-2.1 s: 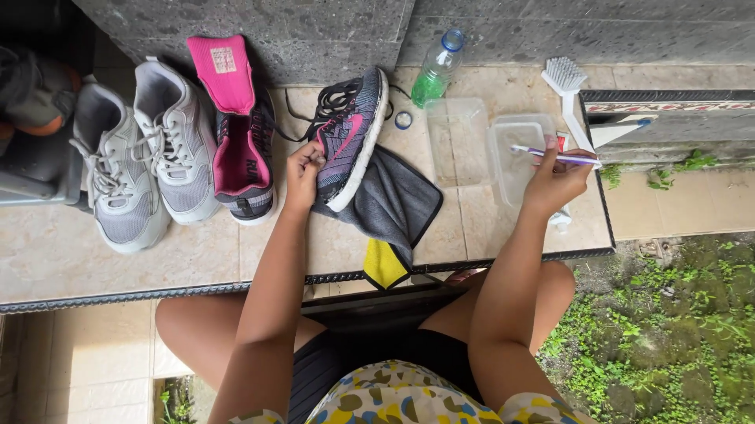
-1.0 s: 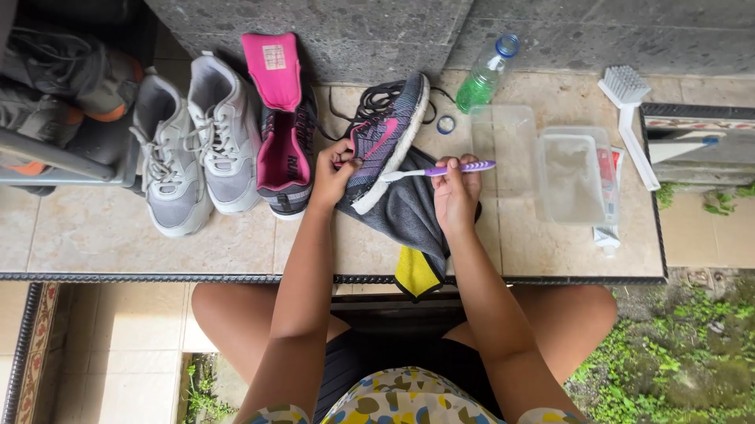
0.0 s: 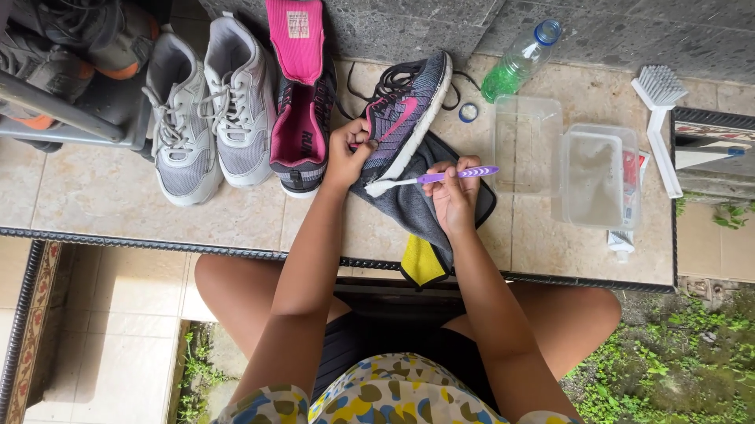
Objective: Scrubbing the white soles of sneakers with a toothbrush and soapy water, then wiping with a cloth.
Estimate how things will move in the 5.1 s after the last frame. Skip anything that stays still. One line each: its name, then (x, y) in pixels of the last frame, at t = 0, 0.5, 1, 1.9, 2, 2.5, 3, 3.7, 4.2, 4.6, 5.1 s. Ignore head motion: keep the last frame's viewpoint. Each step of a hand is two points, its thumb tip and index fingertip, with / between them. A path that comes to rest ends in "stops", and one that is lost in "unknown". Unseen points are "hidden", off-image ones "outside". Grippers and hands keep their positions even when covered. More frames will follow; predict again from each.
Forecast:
purple and white toothbrush: (434, 178) (466, 153) (450, 165) (649, 176) (645, 182) (635, 188) (483, 146) (460, 160) (458, 163) (440, 174) (427, 178)
left hand: (376, 145)/(375, 142) (376, 145)/(375, 142) (376, 144)/(374, 142) (360, 137)/(351, 146) (361, 139)/(351, 148) (366, 141)/(359, 149) (361, 139)/(366, 144) stops
right hand: (453, 167)/(460, 170) (490, 154)/(491, 159) (469, 159)/(475, 163) (665, 169)/(671, 183) (654, 171)/(661, 183) (654, 183)/(653, 193) (501, 146)/(505, 150) (479, 155)/(483, 161) (479, 159)/(480, 164) (458, 168)/(461, 171) (439, 171)/(445, 173)

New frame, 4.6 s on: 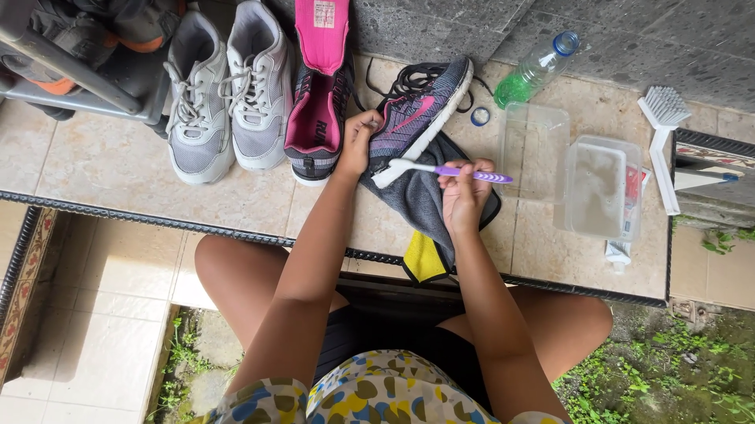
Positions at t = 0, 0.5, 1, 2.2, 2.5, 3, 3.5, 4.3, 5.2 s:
gray and pink sneaker with loose black laces: (419, 117) (418, 117) (418, 114) (418, 117) (417, 116) (418, 116) (422, 116) (445, 129) (435, 126)
purple and white toothbrush: (452, 171) (441, 172) (442, 177) (452, 162) (465, 154) (462, 161) (454, 164) (475, 164) (644, 201)
left hand: (376, 125)/(381, 134) (375, 125)/(381, 133) (376, 125)/(380, 133) (377, 126)/(381, 133) (376, 125)/(380, 132) (377, 125)/(382, 131) (387, 129)/(388, 134) (436, 104)/(432, 113) (432, 95)/(423, 97)
right hand: (471, 166)/(473, 169) (454, 166)/(459, 169) (455, 173)/(459, 175) (471, 148)/(474, 151) (482, 142)/(483, 146) (482, 149)/(484, 153) (467, 150)/(470, 154) (487, 153)/(492, 156) (667, 199)/(670, 212)

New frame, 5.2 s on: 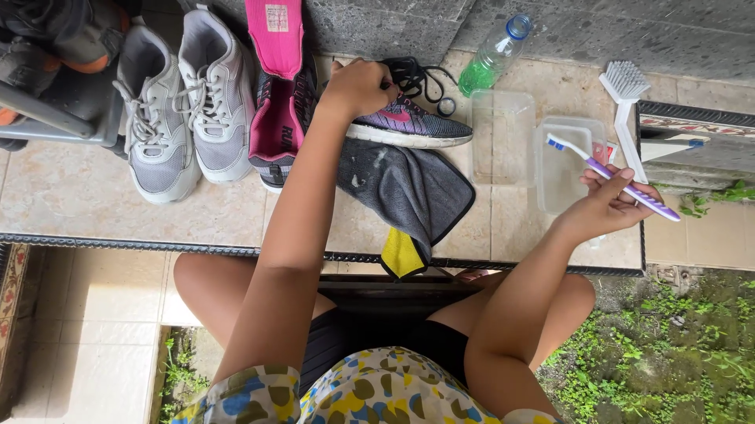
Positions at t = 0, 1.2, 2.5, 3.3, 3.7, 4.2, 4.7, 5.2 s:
purple and white toothbrush: (612, 177) (532, 153) (512, 128) (498, 156) (517, 159) (515, 167) (463, 159) (454, 163)
left hand: (396, 91)/(389, 93) (392, 114)/(366, 113) (393, 114)/(363, 116) (394, 109)/(370, 109) (394, 108)/(375, 101) (390, 99)/(362, 110) (376, 93)/(351, 105) (375, 92)/(351, 104)
right hand: (633, 172)/(637, 185) (542, 148)/(551, 160) (524, 121)/(537, 135) (511, 153)/(528, 156) (531, 158)/(550, 157) (534, 176)/(538, 179) (468, 179)/(474, 180) (451, 189)/(460, 167)

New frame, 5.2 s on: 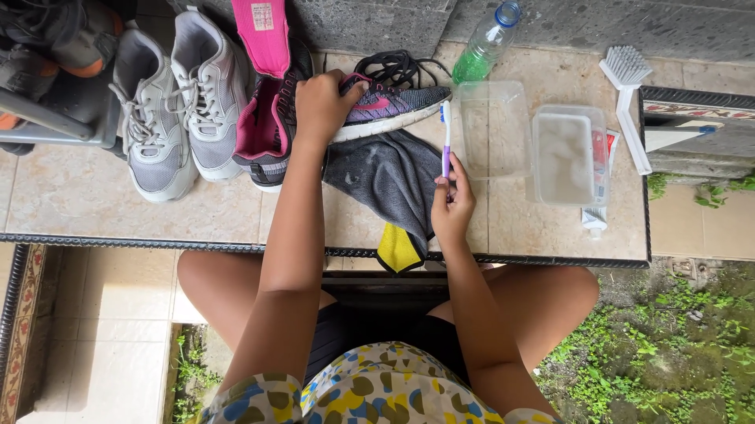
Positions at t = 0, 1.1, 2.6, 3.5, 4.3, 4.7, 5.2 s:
purple and white toothbrush: (446, 154) (431, 159) (432, 160) (426, 159) (441, 157) (426, 161) (445, 153)
right hand: (444, 181)/(451, 157) (433, 180)/(434, 161) (438, 181)/(437, 163) (429, 183)/(431, 164) (442, 180)/(445, 164) (431, 186)/(431, 168) (446, 178)/(448, 158)

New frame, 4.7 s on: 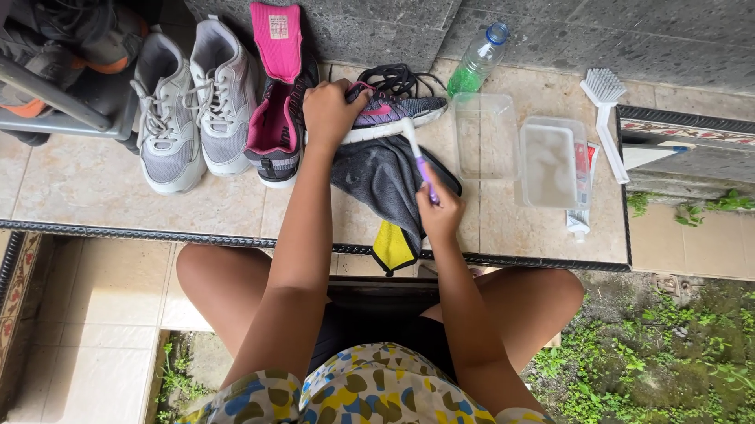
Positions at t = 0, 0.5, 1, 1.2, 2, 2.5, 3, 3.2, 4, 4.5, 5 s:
purple and white toothbrush: (421, 163) (439, 155) (434, 155) (440, 154) (412, 167) (431, 158) (414, 165) (429, 158) (419, 161) (423, 161) (413, 164)
right hand: (426, 187)/(426, 169) (440, 179)/(442, 160) (434, 178)/(437, 162) (439, 178)/(443, 160) (419, 186)/(415, 170) (431, 181)/(434, 164) (421, 185)/(420, 168) (431, 181)/(432, 163) (422, 184)/(423, 166) (426, 183)/(428, 166) (416, 185)/(417, 169)

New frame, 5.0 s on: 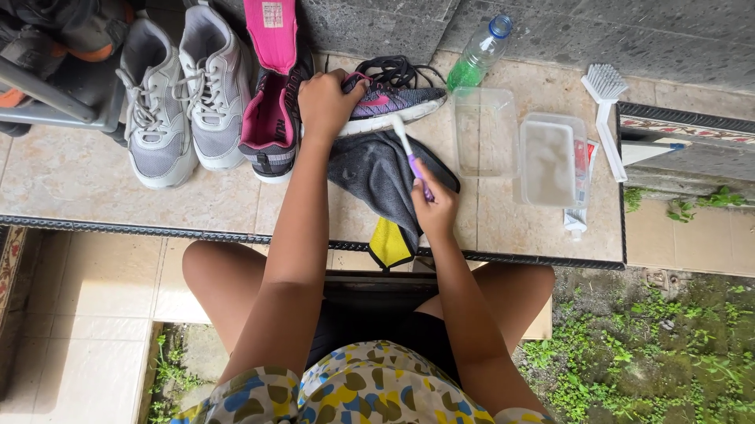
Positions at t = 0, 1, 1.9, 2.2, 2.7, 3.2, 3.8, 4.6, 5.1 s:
purple and white toothbrush: (413, 160) (435, 152) (425, 155) (419, 160) (413, 159) (407, 162) (433, 154) stops
right hand: (416, 181)/(417, 165) (437, 176)/(438, 158) (425, 179)/(427, 164) (422, 181)/(424, 166) (416, 180)/(419, 164) (416, 181)/(413, 167) (431, 179)/(435, 160) (436, 176)/(442, 157) (432, 178)/(435, 160)

